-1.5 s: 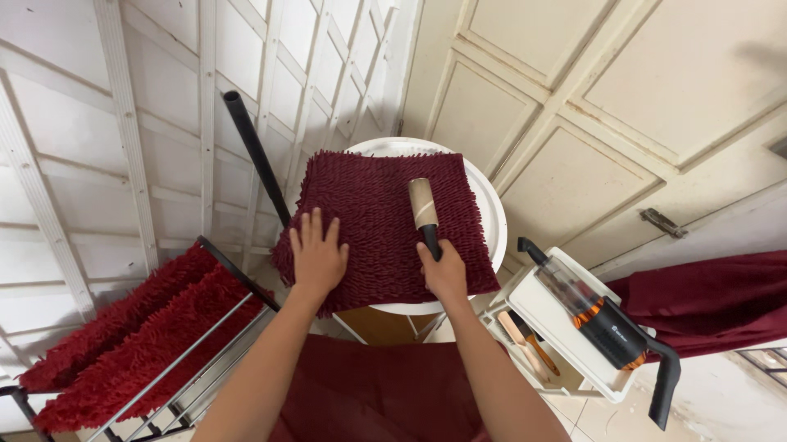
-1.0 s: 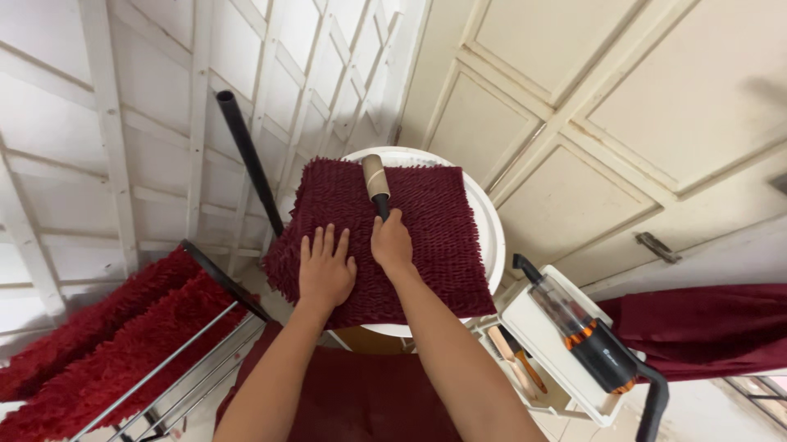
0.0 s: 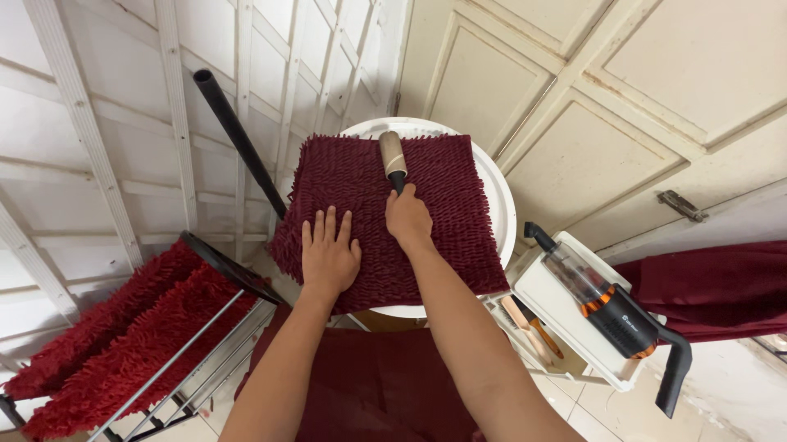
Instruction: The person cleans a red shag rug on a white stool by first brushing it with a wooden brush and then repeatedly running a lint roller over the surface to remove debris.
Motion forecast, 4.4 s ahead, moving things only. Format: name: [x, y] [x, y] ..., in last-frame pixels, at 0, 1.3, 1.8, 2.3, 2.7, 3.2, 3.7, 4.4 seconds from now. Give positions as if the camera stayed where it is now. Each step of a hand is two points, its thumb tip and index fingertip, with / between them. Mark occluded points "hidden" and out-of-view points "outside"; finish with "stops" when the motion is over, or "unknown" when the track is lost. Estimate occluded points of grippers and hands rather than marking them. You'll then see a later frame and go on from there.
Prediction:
lint roller with black handle: [393, 160] [417, 158] [434, 158] [416, 161] [446, 159] [420, 164] [409, 172] [455, 165]
right hand: [394, 191]/[406, 197] [417, 190]/[432, 195] [431, 189]/[445, 195] [419, 193]/[434, 195] [445, 190]/[459, 194] [423, 194]/[437, 200] [409, 203]/[422, 210] [448, 193]/[462, 200]

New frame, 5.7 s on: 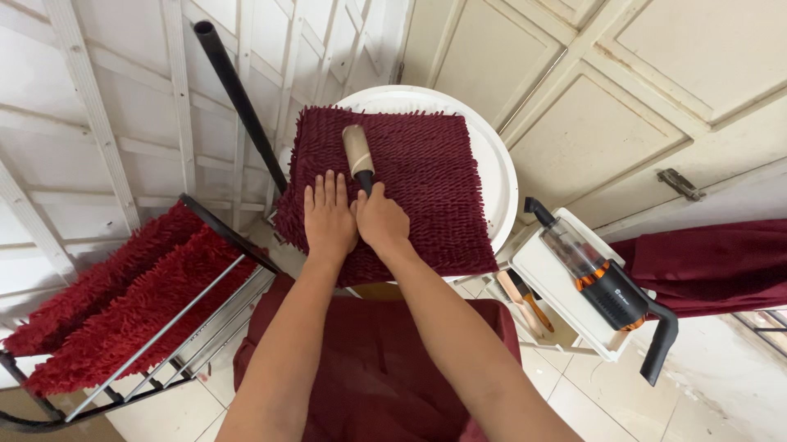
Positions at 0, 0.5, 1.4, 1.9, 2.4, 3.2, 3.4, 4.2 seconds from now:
lint roller with black handle: [359, 157] [387, 155] [399, 158] [372, 161] [404, 158] [413, 156] [434, 155] [443, 160]
right hand: [361, 191]/[374, 199] [385, 188]/[398, 195] [396, 190]/[413, 194] [375, 196]/[389, 203] [404, 192]/[418, 198] [414, 189]/[429, 194] [432, 188]/[446, 194] [443, 192]/[458, 198]

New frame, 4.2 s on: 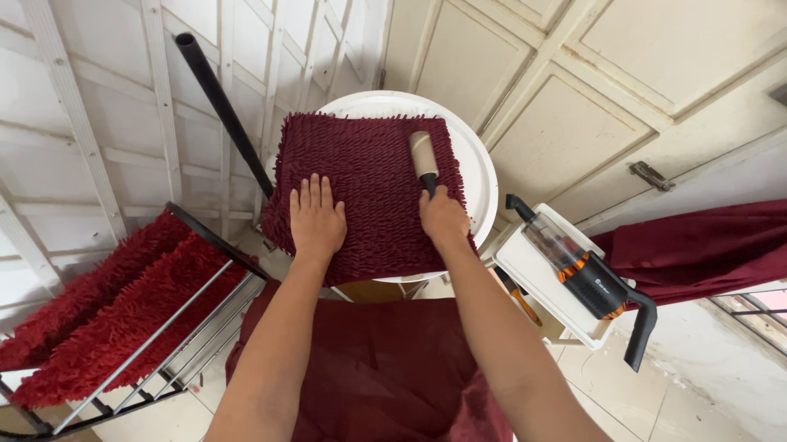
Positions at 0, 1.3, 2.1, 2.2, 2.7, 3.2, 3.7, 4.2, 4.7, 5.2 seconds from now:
lint roller with black handle: [424, 161] [414, 163] [450, 162] [452, 163] [463, 159] [448, 163] [449, 140] [352, 165] [367, 170] [345, 172]
left hand: [340, 202]/[322, 176] [340, 202]/[322, 176] [339, 202]/[322, 176] [339, 202]/[322, 176] [337, 214]/[323, 188] [335, 217]/[321, 193] [335, 210]/[320, 185] [334, 214]/[327, 187] [334, 218]/[327, 192] [331, 221]/[327, 192]
right hand: [425, 191]/[440, 197] [419, 195]/[432, 201] [448, 191]/[458, 200] [449, 191]/[459, 201] [462, 188]/[470, 199] [453, 186]/[458, 195] [446, 176]/[459, 182] [352, 197]/[363, 204] [362, 201]/[375, 213] [345, 205]/[360, 217]

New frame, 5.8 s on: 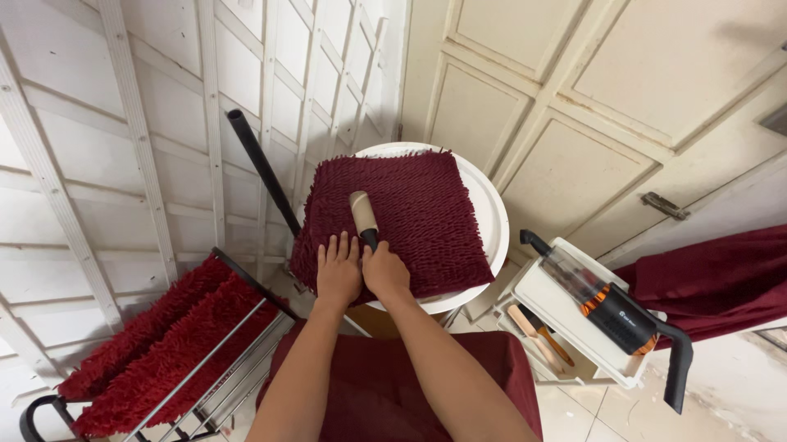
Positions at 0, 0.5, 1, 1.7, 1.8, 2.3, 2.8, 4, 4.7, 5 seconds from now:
lint roller with black handle: [364, 219] [377, 217] [391, 216] [385, 218] [392, 217] [378, 214] [392, 219] [407, 209] [417, 214] [425, 211]
right hand: [367, 247]/[378, 257] [379, 247]/[391, 256] [386, 240]/[398, 253] [383, 249]/[395, 252] [389, 248]/[401, 252] [382, 246]/[394, 250] [393, 249]/[406, 256] [409, 240]/[421, 246] [418, 242]/[430, 248] [424, 239]/[438, 244]

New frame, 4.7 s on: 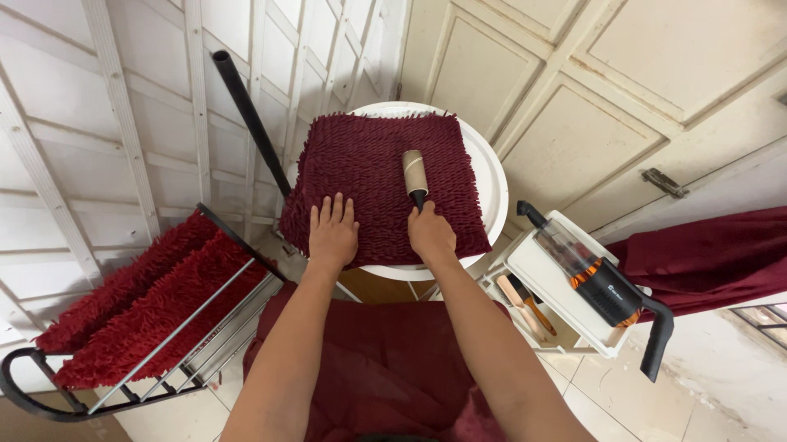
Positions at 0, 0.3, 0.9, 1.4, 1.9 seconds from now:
lint roller with black handle: [416, 178] [424, 176] [420, 180] [406, 181] [433, 178]
right hand: [415, 208]/[427, 214] [422, 205]/[434, 211] [420, 210]/[433, 216] [413, 214]/[425, 217] [434, 210]/[447, 215]

